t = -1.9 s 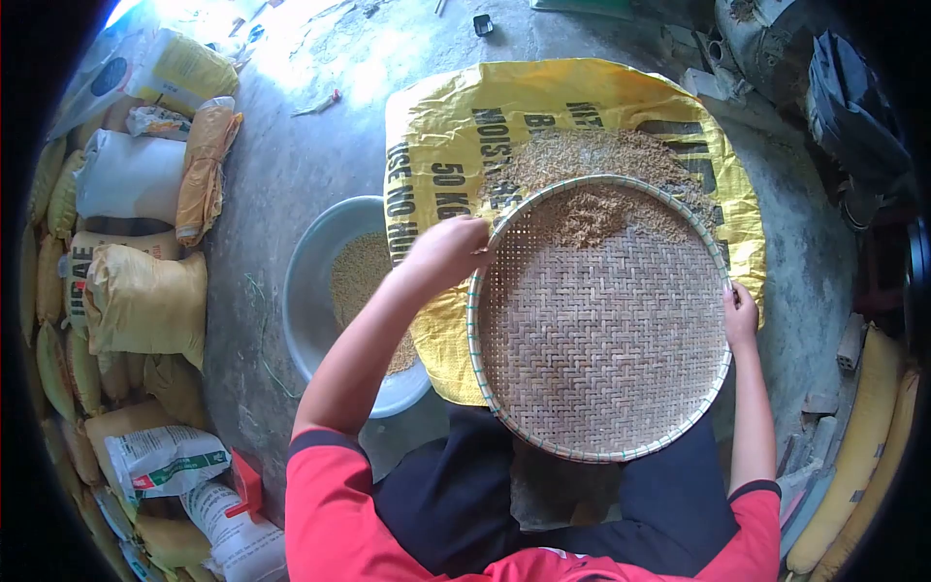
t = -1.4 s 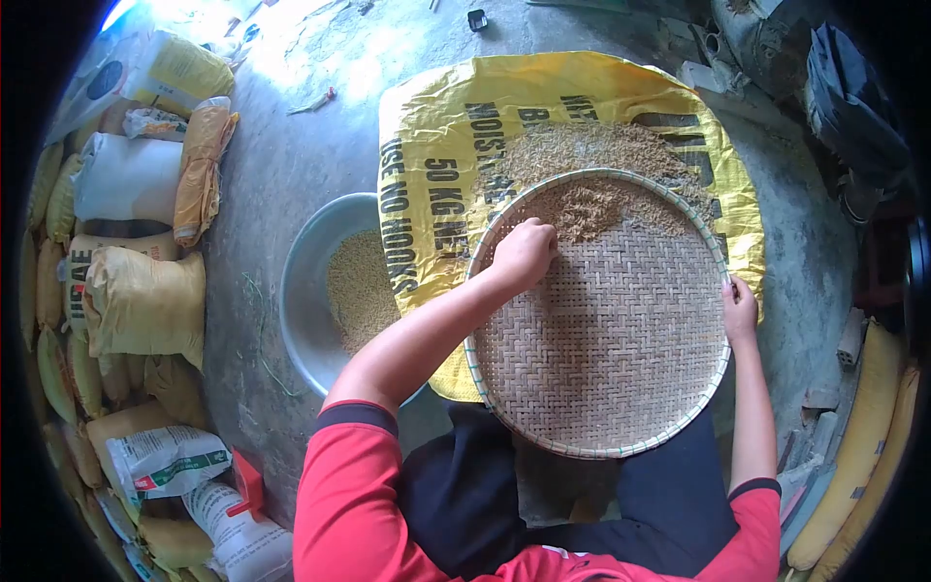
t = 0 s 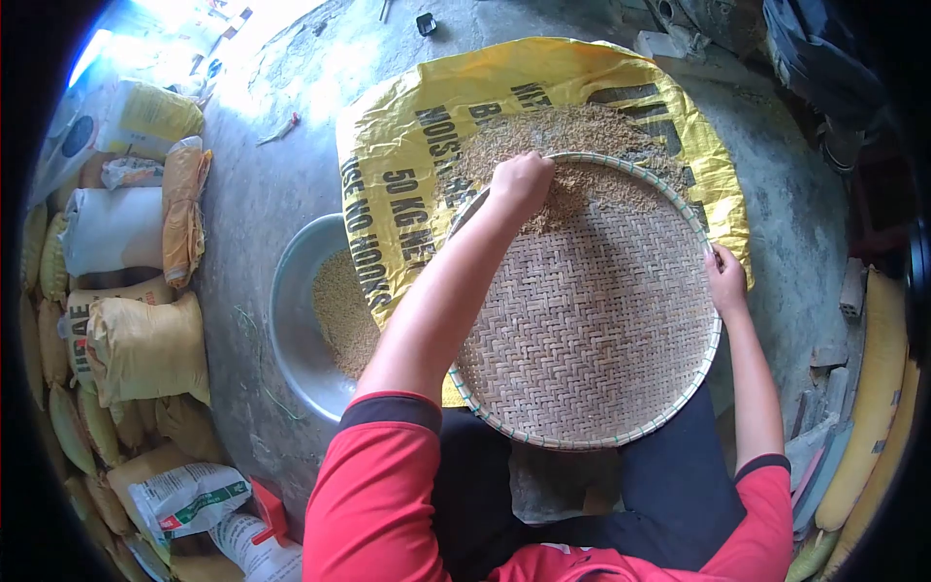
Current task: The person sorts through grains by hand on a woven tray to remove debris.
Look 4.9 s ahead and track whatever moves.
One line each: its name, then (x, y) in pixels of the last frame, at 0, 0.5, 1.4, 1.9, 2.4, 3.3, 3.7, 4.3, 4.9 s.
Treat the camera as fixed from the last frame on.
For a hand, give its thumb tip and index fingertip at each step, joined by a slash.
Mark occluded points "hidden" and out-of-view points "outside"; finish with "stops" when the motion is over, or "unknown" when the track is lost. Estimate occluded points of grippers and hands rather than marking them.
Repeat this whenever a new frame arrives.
left hand: (545, 178)/(541, 176) (358, 275)/(360, 269) (569, 213)/(581, 201) (503, 221)/(502, 216) (352, 302)/(351, 301) (557, 218)/(555, 209) (477, 236)/(473, 227) (483, 244)/(489, 226) (563, 221)/(562, 218)

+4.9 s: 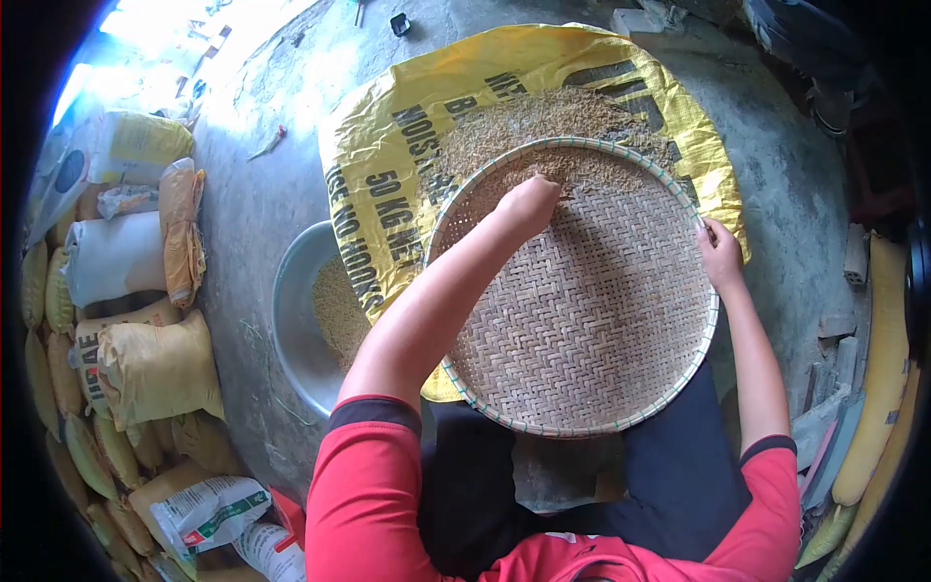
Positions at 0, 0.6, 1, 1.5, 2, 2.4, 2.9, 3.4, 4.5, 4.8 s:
left hand: (546, 208)/(546, 205) (508, 223)/(502, 217) (329, 306)/(332, 306) (336, 322)/(338, 320) (418, 259)/(418, 246) (613, 358)/(620, 347) (571, 265)/(571, 260) (530, 223)/(525, 207) (367, 286)/(360, 281) (354, 297)/(347, 280)

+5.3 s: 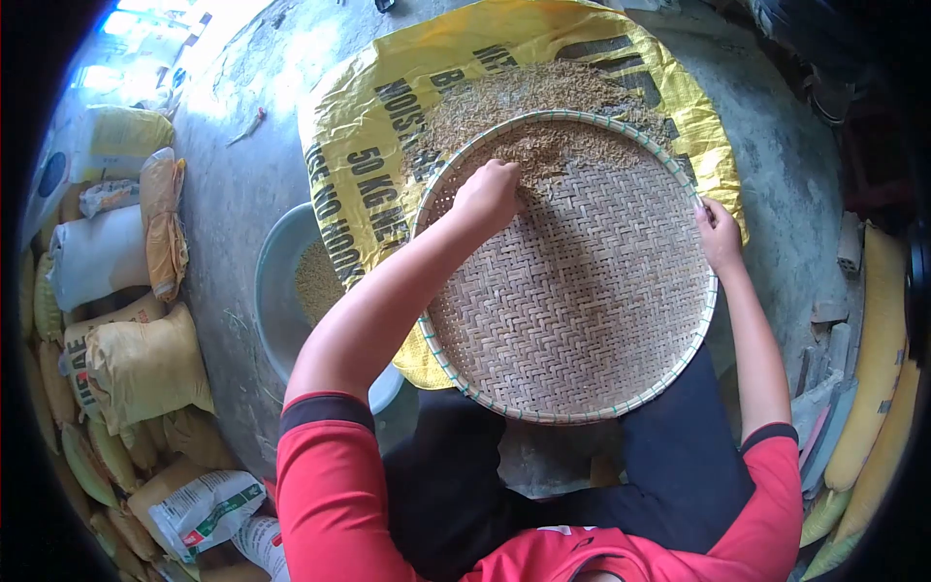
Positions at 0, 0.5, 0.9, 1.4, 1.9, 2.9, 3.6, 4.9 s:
left hand: (516, 202)/(511, 185) (505, 190)/(504, 186) (312, 250)/(310, 237) (439, 203)/(440, 188) (498, 158)/(494, 145) (317, 313)/(310, 308) (533, 142)/(546, 128) (520, 305)/(522, 288)

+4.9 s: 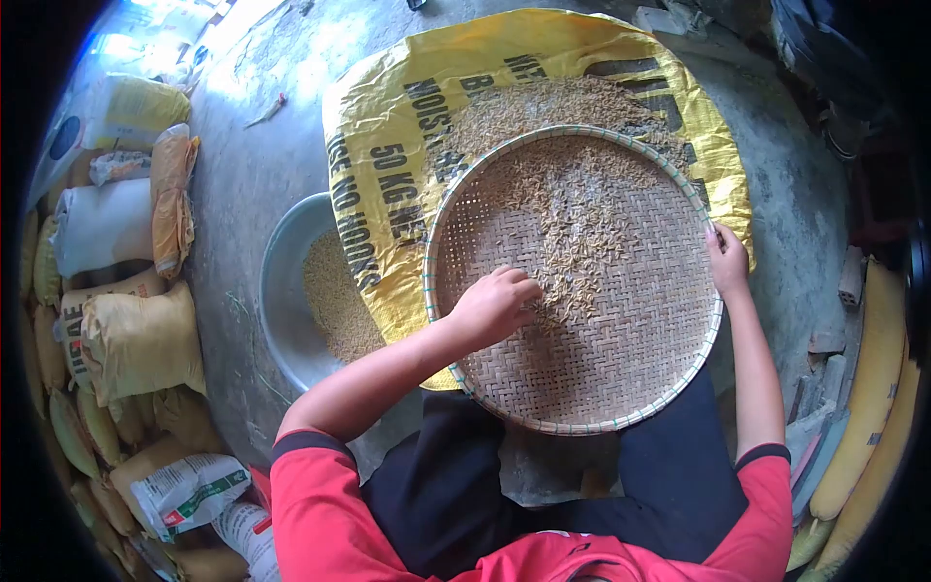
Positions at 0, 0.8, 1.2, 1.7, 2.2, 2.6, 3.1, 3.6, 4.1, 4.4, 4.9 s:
left hand: (533, 313)/(536, 297) (536, 289)/(529, 281) (340, 288)/(338, 284) (509, 321)/(511, 301) (518, 317)/(516, 309) (476, 299)/(472, 293) (471, 306)/(469, 284) (513, 309)/(518, 292) (508, 294)/(507, 283) (364, 298)/(351, 285) (514, 301)/(508, 286)

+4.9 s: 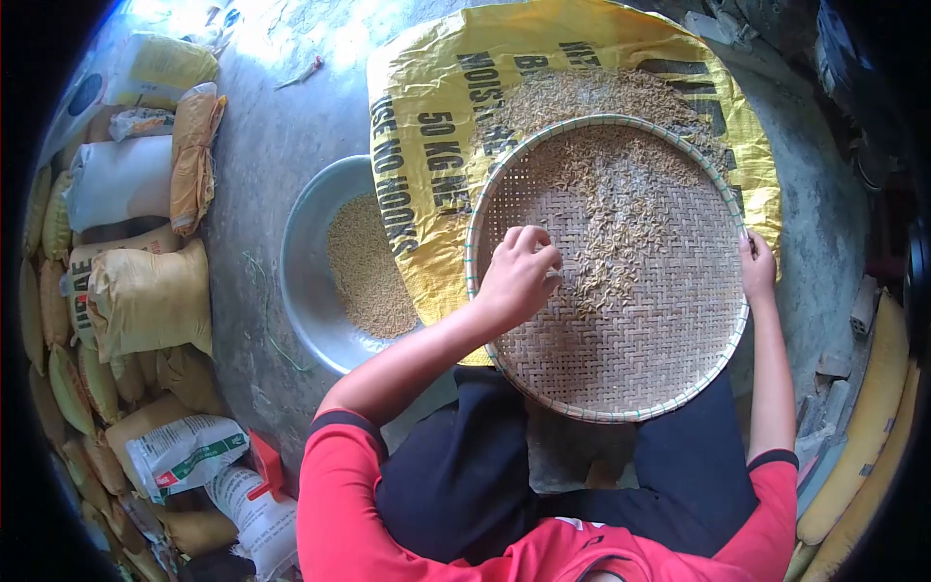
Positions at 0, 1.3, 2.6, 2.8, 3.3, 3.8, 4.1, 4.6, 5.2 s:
left hand: (556, 281)/(553, 265) (565, 306)/(569, 288) (548, 304)/(545, 288) (549, 296)/(544, 285) (562, 290)/(560, 282) (560, 298)/(564, 283) (561, 298)/(563, 281) (440, 257)/(438, 253) (554, 265)/(548, 257)

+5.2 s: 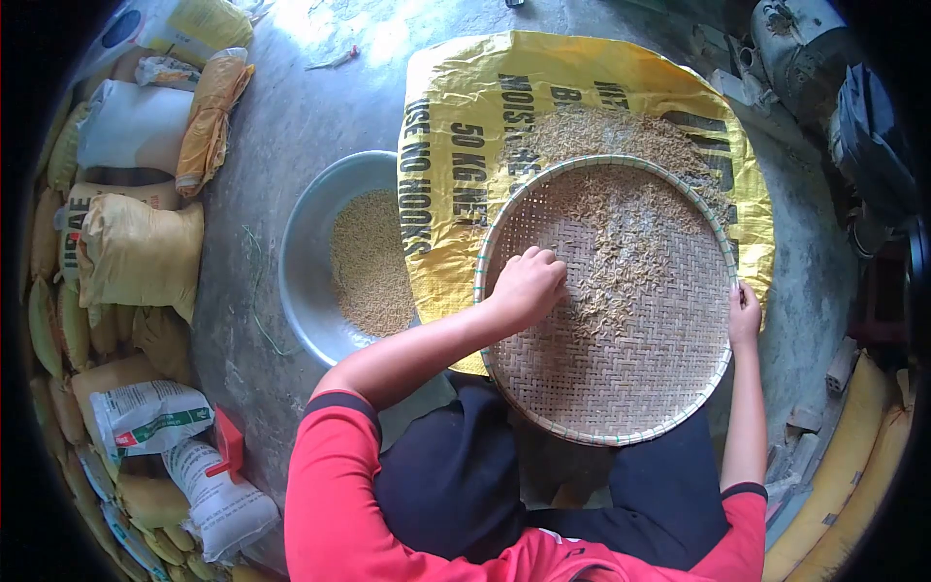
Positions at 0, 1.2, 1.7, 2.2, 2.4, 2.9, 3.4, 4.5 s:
left hand: (560, 288)/(555, 280) (556, 246)/(548, 236) (559, 239)/(556, 230) (568, 240)/(562, 230) (569, 242)/(562, 233) (373, 258)/(356, 229) (581, 286)/(585, 270) (561, 264)/(561, 258)

